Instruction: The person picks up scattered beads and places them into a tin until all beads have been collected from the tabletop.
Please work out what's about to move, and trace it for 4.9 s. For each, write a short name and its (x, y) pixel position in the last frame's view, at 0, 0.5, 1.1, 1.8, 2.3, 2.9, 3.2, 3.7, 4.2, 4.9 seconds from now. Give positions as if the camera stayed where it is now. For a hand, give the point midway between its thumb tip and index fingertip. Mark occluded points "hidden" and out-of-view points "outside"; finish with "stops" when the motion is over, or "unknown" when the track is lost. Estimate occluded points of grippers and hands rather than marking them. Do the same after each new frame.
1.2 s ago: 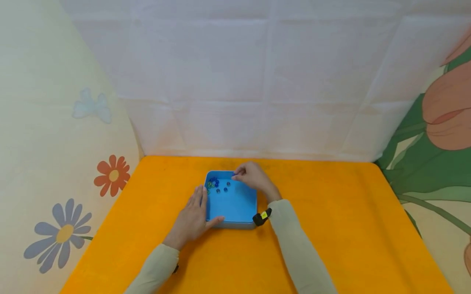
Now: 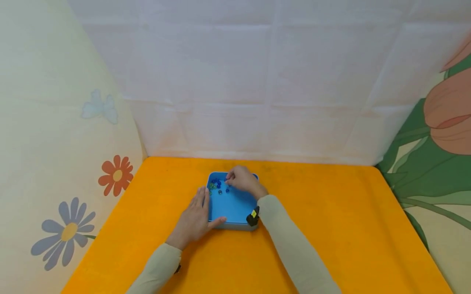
right hand: (218, 181) (217, 181) (224, 178) (251, 188) (262, 203) (264, 206) (263, 206) (263, 206) (263, 207) (262, 201)

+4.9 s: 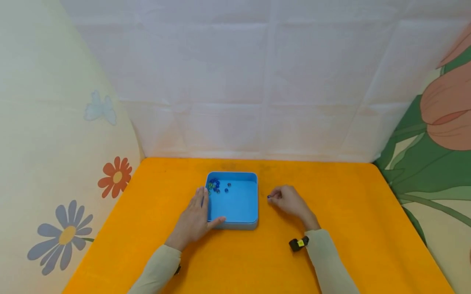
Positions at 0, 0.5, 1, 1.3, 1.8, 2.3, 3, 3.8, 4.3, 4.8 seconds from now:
small blue glass bead: (269, 197) (266, 192) (258, 185) (255, 180) (242, 176) (235, 176) (224, 176) (224, 176) (223, 185) (223, 185)
right hand: (261, 200) (257, 195) (249, 188) (245, 183) (233, 179) (226, 179) (216, 178) (215, 178) (217, 177) (220, 176)

